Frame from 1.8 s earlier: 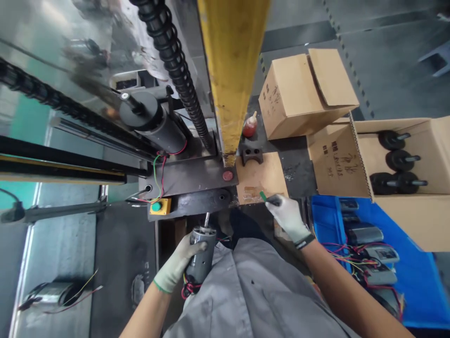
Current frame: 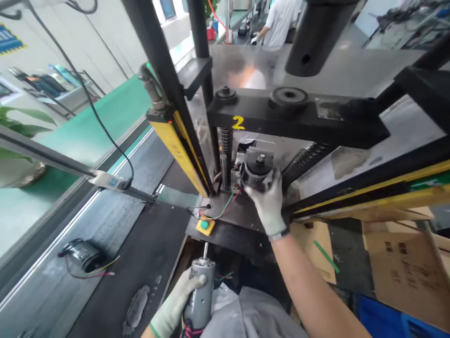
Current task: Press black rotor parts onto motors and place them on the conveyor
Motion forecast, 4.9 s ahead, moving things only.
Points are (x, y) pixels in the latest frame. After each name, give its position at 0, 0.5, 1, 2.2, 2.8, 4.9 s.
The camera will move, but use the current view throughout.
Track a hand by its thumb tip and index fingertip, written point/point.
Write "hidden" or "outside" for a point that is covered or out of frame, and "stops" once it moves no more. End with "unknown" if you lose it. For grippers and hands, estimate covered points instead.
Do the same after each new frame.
grey motor with black rotor fitted: hidden hidden (104, 275) (83, 272) hidden hidden
grey cylindrical motor with wires: (200, 293) (125, 328) outside (208, 248) (250, 200) hidden
left hand: (206, 275)/(211, 271) (141, 304)/(155, 289) outside/(101, 326) (212, 267)/(227, 243) (244, 215)/(237, 192) unknown

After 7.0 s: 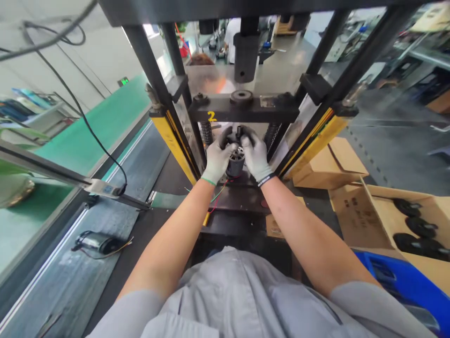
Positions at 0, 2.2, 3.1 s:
left hand: (239, 143)/(232, 128) (234, 142)/(236, 138) (234, 143)/(235, 137)

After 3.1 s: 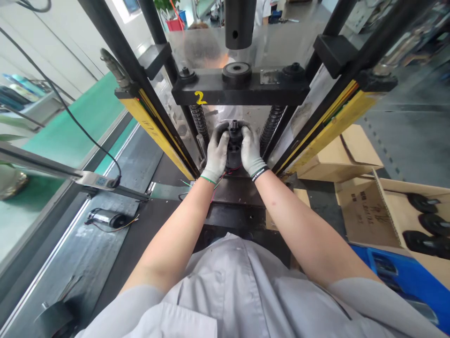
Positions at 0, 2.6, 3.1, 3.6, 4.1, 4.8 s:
grey cylindrical motor with wires: (58, 319) (75, 260) (161, 240) (310, 248) (298, 243) (290, 237)
flat green applicator stick: hidden hidden (307, 216) (307, 216) (307, 210) (297, 224)
left hand: (228, 132)/(231, 125) (96, 259)/(105, 261) (188, 237)/(196, 225) (275, 243)/(270, 230) (255, 242)/(247, 236) (263, 241)/(257, 240)
right hand: (246, 124)/(237, 125) (181, 245)/(186, 246) (186, 209)/(188, 208) (270, 208)/(264, 211) (316, 212)/(319, 209) (307, 222)/(301, 217)

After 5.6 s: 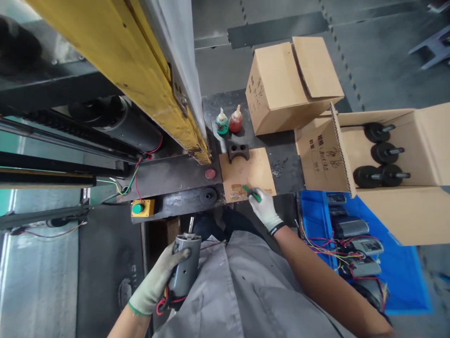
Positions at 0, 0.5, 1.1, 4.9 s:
grey cylindrical motor with wires: (184, 266) (185, 266) (186, 265) (135, 195)
flat green applicator stick: (251, 193) (261, 199) (221, 226) (259, 175)
left hand: (191, 248)/(195, 239) (195, 251)/(200, 240) (197, 254)/(201, 239) (139, 210)/(116, 179)
right hand: (251, 196)/(249, 196) (256, 204)/(252, 202) (217, 232)/(213, 234) (121, 178)/(114, 181)

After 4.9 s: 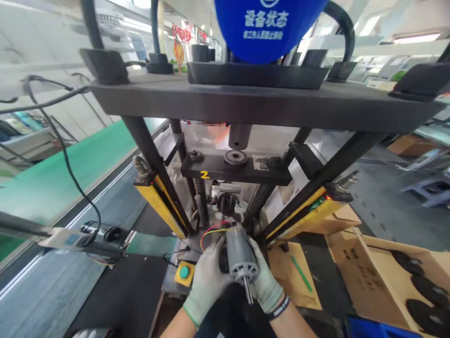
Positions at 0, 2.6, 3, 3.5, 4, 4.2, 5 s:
grey cylindrical motor with wires: (240, 253) (231, 209) stops
black rotor disc with shaft: hidden outside (276, 290) (233, 195) (234, 198) stops
right hand: (248, 240)/(237, 240) outside (298, 286)/(275, 263) (242, 200)/(237, 188) (246, 199)/(236, 191) stops

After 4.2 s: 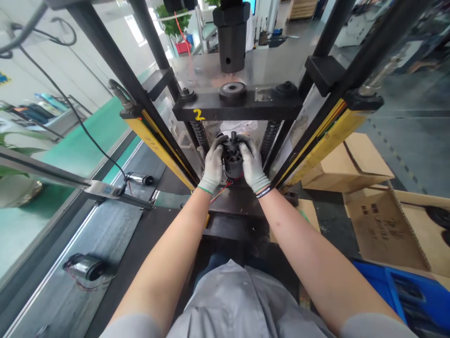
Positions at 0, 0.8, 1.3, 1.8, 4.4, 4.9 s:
grey cylindrical motor with wires: hidden outside outside outside (79, 298) (96, 286)
left hand: (223, 144)/(229, 138) (228, 147)/(231, 142) (228, 145)/(231, 142) (228, 145)/(230, 141) (105, 287)/(93, 295) (116, 269)/(116, 275)

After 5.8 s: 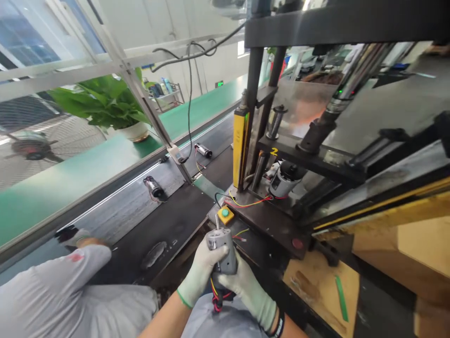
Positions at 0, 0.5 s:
grey cylindrical motor with wires: (223, 255) (235, 266)
left hand: (227, 246)/(224, 233) (249, 255)/(251, 250)
right hand: (214, 275)/(217, 244) (264, 230)/(257, 226)

